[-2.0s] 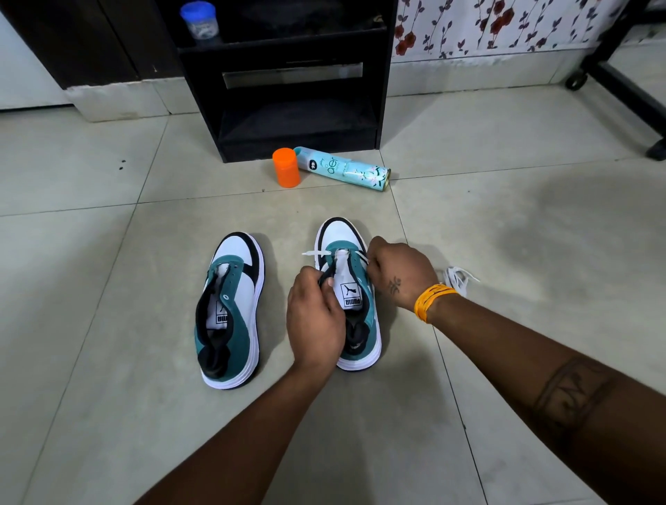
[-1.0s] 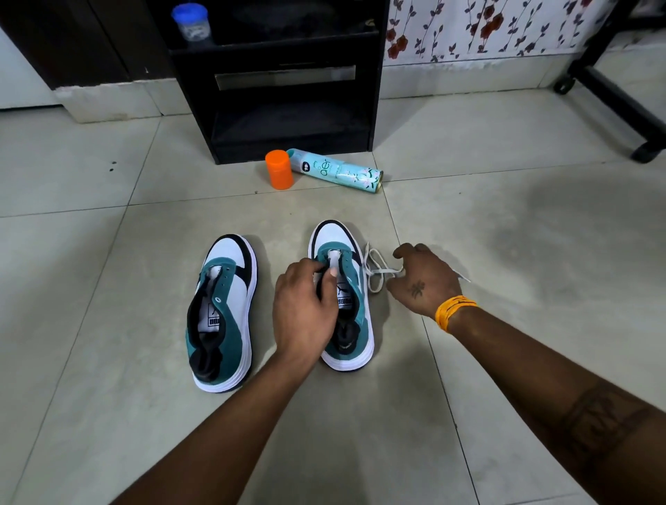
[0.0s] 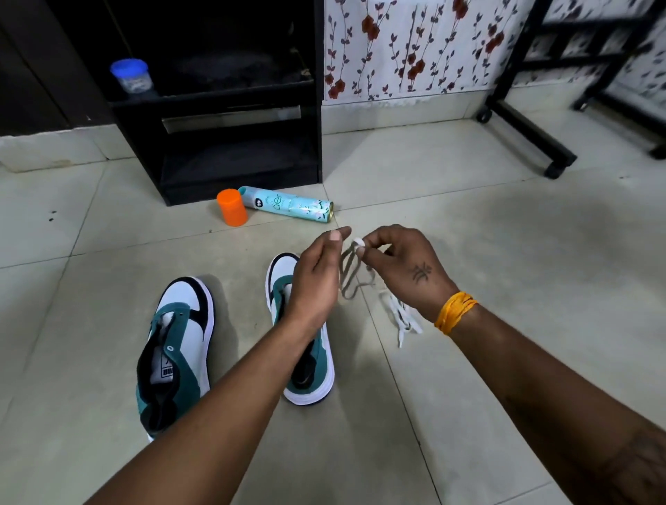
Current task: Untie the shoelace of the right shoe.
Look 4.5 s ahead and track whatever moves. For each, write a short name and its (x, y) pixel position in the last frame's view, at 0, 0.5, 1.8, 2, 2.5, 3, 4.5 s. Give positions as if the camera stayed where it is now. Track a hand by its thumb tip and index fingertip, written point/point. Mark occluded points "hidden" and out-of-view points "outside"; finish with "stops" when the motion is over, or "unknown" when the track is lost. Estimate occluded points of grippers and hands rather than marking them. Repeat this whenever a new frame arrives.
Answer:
flat white shoelace: (354, 266) (381, 243) (345, 288) (374, 284) (354, 275) (384, 286) hidden
left hand: (335, 231)/(355, 231) (382, 252)/(386, 270) (342, 224)/(352, 264) (359, 234)/(365, 287) (351, 249)/(362, 260) (377, 253)/(392, 274) (314, 235)/(320, 230)
right hand: (360, 244)/(362, 253) (408, 222)/(406, 226) (364, 284)/(365, 279) (366, 269)/(374, 272) (359, 296)/(356, 291) (387, 309)/(381, 297) (353, 242)/(349, 245)

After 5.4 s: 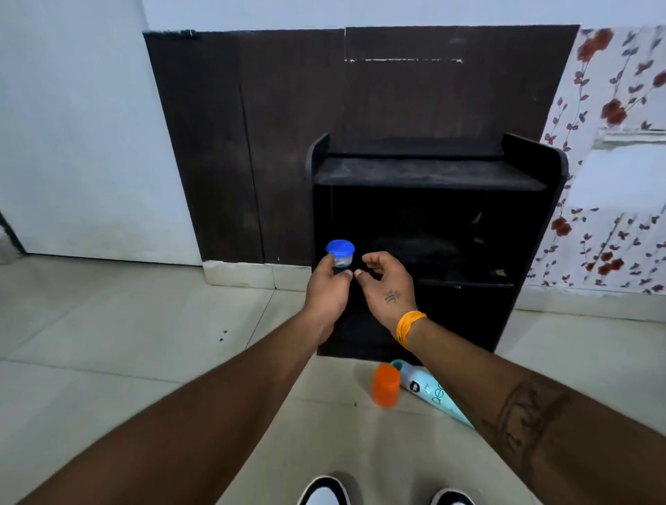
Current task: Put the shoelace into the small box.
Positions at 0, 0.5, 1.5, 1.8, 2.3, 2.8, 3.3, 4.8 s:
small clear plastic box: (341, 259) (342, 258) (515, 477) outside outside outside outside outside
round blue lid: (340, 247) (341, 247) (529, 455) outside outside outside outside outside
left hand: (351, 268)/(347, 255) (326, 224)/(343, 245) outside/(529, 451) outside outside outside outside outside
right hand: (358, 272)/(360, 258) (339, 266)/(345, 243) (538, 499)/(548, 471) outside outside outside outside outside

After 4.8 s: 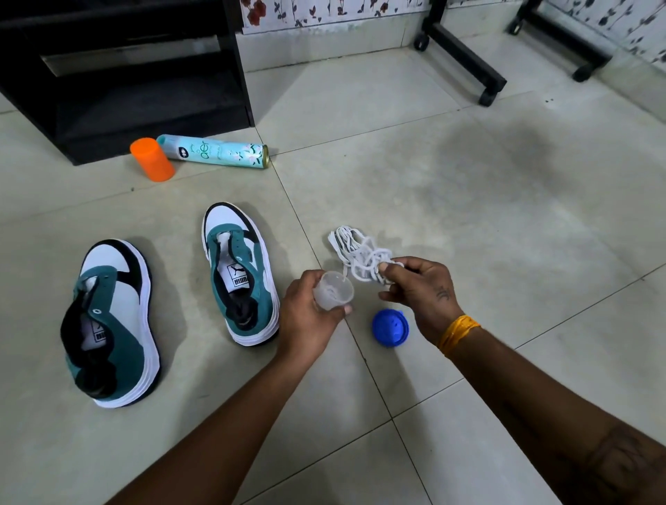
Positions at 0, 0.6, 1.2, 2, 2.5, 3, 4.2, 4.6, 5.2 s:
flat white shoelace: (348, 244) (348, 244) (345, 239) (340, 259) (329, 260) (324, 253) (316, 262) (326, 249) (332, 262)
bundle of round white shoelace: (369, 263) (414, 270) (407, 272) stops
left hand: (349, 310)/(329, 280) (352, 320)/(320, 281) (353, 318)/(320, 282) (321, 280)/(338, 209) (337, 273)/(323, 275) (331, 267)/(316, 290) (305, 241)/(313, 238) (306, 246)/(325, 241) (349, 297)/(328, 281)
right hand: (385, 269)/(384, 272) (406, 269)/(415, 274) (335, 254)/(364, 238) (331, 256)/(330, 255) (322, 304)/(318, 241) (330, 266)/(326, 250) (314, 275)/(308, 258) (336, 264)/(338, 254) (342, 278)/(341, 271)

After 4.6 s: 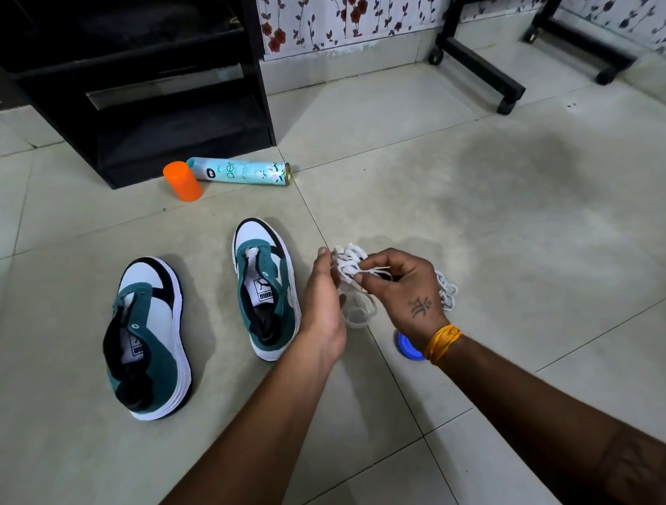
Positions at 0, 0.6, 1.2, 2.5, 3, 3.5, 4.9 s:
flat white shoelace: (352, 263) (358, 276) (348, 268) (355, 275) (349, 276) (348, 280) (377, 306)
small clear plastic box: (358, 309) (359, 305) (353, 290) (355, 291) (349, 290) (349, 288) (379, 308)
left hand: (331, 260)/(350, 255) (375, 310)/(353, 295) (338, 271)/(352, 267) (354, 263)/(350, 267) (347, 276)/(344, 267) (350, 288)/(343, 270) (376, 312)/(368, 294)
right hand: (361, 278)/(363, 268) (367, 292)/(366, 285) (375, 288)/(360, 281) (361, 279)/(354, 278) (365, 284)/(358, 279) (371, 286)/(370, 282) (405, 344)/(429, 326)

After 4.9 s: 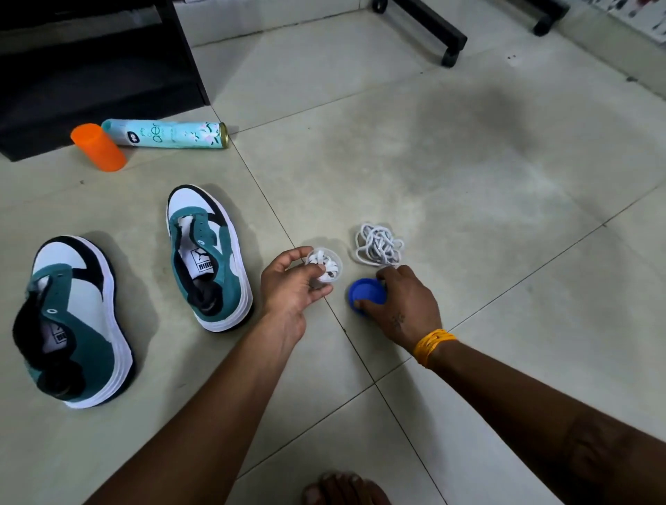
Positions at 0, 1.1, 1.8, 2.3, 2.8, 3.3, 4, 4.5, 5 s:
small clear plastic box: (324, 267) (309, 258) (304, 251) (307, 254) (300, 240) (234, 184) outside outside outside
round blue lid: (365, 295) (321, 249) (306, 239) (309, 245) (301, 230) (228, 164) outside outside outside
left hand: (324, 272)/(314, 254) (306, 253)/(310, 239) (289, 232)/(304, 240) (295, 230)/(305, 244) (288, 232)/(297, 238) (203, 159)/(222, 172) outside outside outside
right hand: (355, 301)/(378, 281) (322, 271)/(327, 252) (316, 236)/(311, 241) (314, 224)/(307, 239) (312, 215)/(300, 230) (236, 161)/(234, 173) outside outside outside

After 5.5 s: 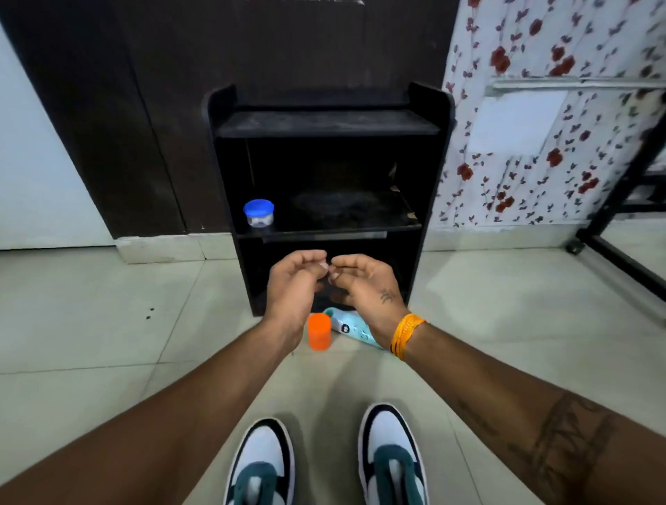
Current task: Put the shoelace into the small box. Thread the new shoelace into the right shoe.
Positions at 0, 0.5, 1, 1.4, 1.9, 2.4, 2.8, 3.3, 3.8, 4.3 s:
left hand: (324, 275)/(329, 261) (470, 441)/(477, 428) outside outside outside outside outside outside outside outside
right hand: (337, 283)/(334, 268) (507, 452)/(503, 434) outside outside outside outside outside outside outside outside

